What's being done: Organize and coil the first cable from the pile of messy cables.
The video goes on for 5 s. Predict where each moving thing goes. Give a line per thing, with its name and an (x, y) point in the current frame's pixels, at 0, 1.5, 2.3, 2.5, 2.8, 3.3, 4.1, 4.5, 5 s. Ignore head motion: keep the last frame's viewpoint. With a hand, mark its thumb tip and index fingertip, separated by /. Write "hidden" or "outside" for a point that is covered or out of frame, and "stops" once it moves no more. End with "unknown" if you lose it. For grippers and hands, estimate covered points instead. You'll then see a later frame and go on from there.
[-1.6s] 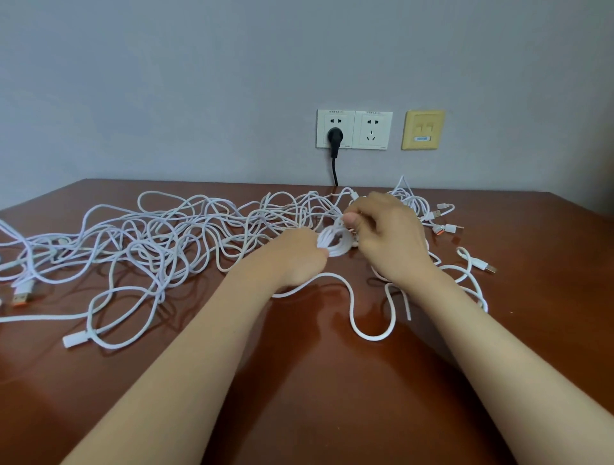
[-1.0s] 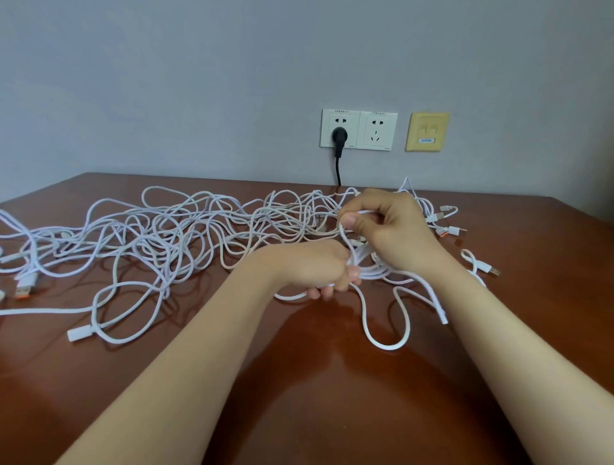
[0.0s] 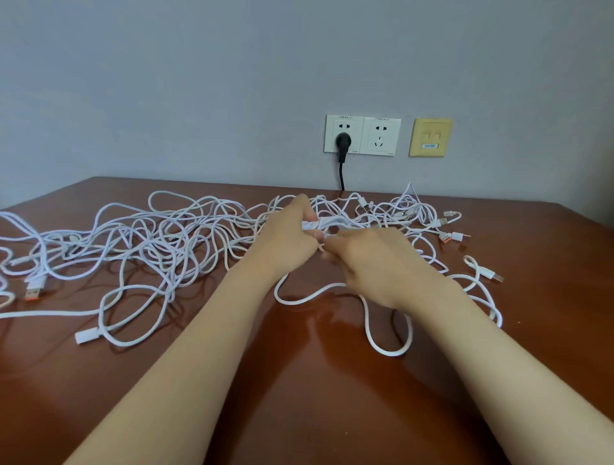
white charging cable: (326, 225) (327, 222) (383, 239) (344, 208) (344, 207) (346, 218) (353, 228) (347, 224) (358, 231)
left hand: (318, 227)/(315, 219) (321, 227)/(320, 215) (382, 244)/(377, 223) (341, 205)/(342, 198) (343, 214)/(342, 201) (361, 227)/(355, 210) (366, 239)/(364, 210) (360, 237)/(357, 203) (375, 236)/(370, 201)
right hand: (326, 245)/(315, 237) (332, 234)/(330, 236) (378, 244)/(370, 239) (349, 229)/(355, 232) (349, 217)/(347, 211) (355, 214)/(365, 214) (357, 227)/(360, 226) (355, 224)/(353, 218) (365, 210)/(365, 206)

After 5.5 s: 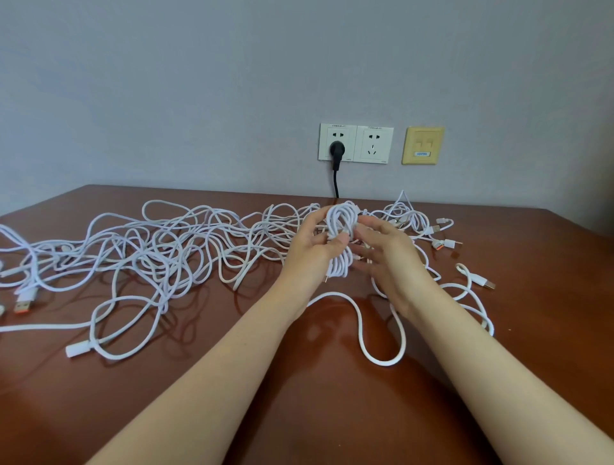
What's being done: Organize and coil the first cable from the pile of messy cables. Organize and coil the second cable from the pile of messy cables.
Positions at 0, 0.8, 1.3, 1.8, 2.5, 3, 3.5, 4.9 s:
white charging cable: (340, 236) (351, 235) (331, 219) (339, 231) (255, 197) (79, 198) outside outside
left hand: (348, 235)/(346, 208) (353, 235)/(355, 202) (336, 237)/(333, 202) (319, 223)/(316, 210) (224, 192)/(216, 167) (14, 209)/(43, 150) outside outside
right hand: (351, 225)/(347, 217) (347, 222)/(345, 220) (339, 228)/(335, 202) (330, 248)/(341, 215) (237, 213)/(238, 174) outside outside outside

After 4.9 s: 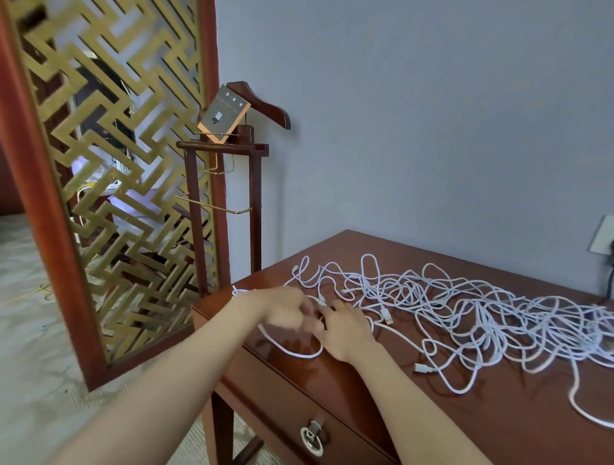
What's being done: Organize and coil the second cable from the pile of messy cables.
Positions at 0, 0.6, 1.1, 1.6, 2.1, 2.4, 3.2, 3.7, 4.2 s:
white charging cable: hidden (410, 315) (485, 331) (590, 342) outside outside outside (598, 379) (612, 381)
off-white USB cable: (293, 351) (343, 346) (413, 343) outside stops
left hand: (322, 327)/(309, 331) (373, 332)/(367, 337) (503, 314)/(486, 330) (602, 286)/outside outside (594, 282)/outside outside (599, 316)/outside outside
right hand: (315, 318)/(318, 305) (396, 299)/(397, 301) (491, 286)/(476, 281) outside outside outside outside outside outside

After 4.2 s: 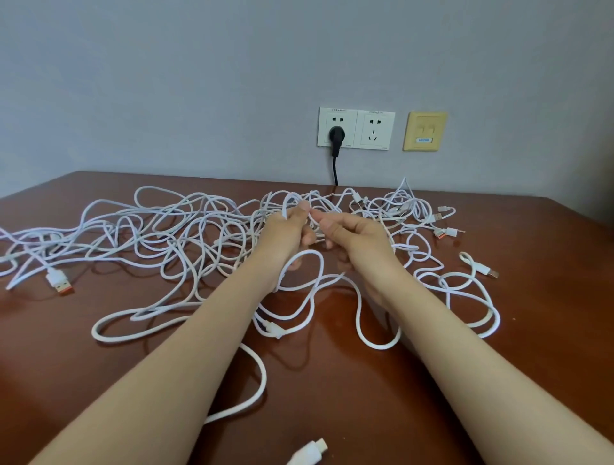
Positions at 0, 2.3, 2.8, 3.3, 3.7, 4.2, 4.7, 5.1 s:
white charging cable: (299, 257) (303, 268) (311, 268) (307, 258) (296, 247) (308, 251) (313, 251) (299, 245)
right hand: (320, 222)/(308, 216) (325, 243)/(313, 217) (311, 246)/(307, 231) (335, 224)/(321, 228) (341, 215)/(337, 228) (338, 208)/(344, 211) (336, 222)/(328, 228) (322, 217)/(316, 237)

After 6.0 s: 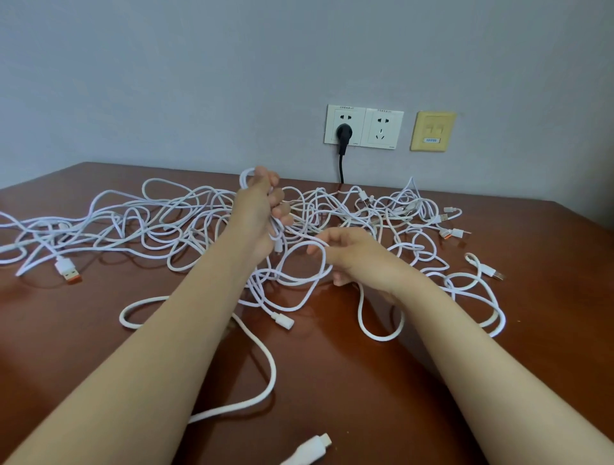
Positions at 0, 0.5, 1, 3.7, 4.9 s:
white charging cable: (280, 240) (278, 241) (278, 241) (309, 234) (302, 219)
left hand: (260, 165)/(275, 182) (261, 157)/(273, 184) (285, 164)/(285, 192) (328, 193)/(327, 218) (319, 176)/(337, 187)
right hand: (308, 251)/(306, 253) (322, 217)/(312, 225) (308, 229)/(300, 231) (336, 209)/(344, 213) (347, 192)/(343, 202)

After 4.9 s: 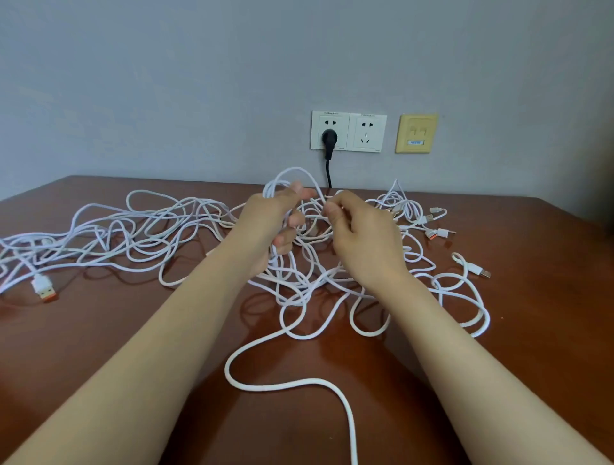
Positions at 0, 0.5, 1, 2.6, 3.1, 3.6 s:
white charging cable: (284, 225) (292, 220) (268, 220) (301, 241) (287, 231) (274, 222)
left hand: (299, 182)/(318, 193) (299, 180)/(302, 211) (265, 172)/(279, 186) (315, 174)/(331, 219) unknown
right hand: (328, 197)/(324, 207) (305, 221)/(302, 229) (295, 222)/(307, 248) (288, 231)/(305, 190) unknown

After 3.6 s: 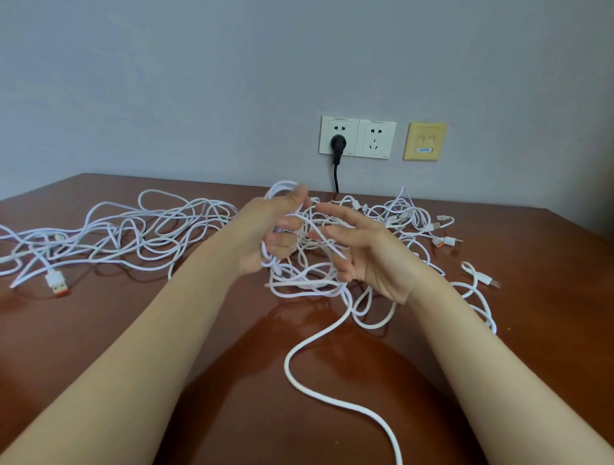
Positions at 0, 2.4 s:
white charging cable: (284, 225) (270, 219)
right hand: (318, 234)/(306, 210) (316, 227)/(315, 242)

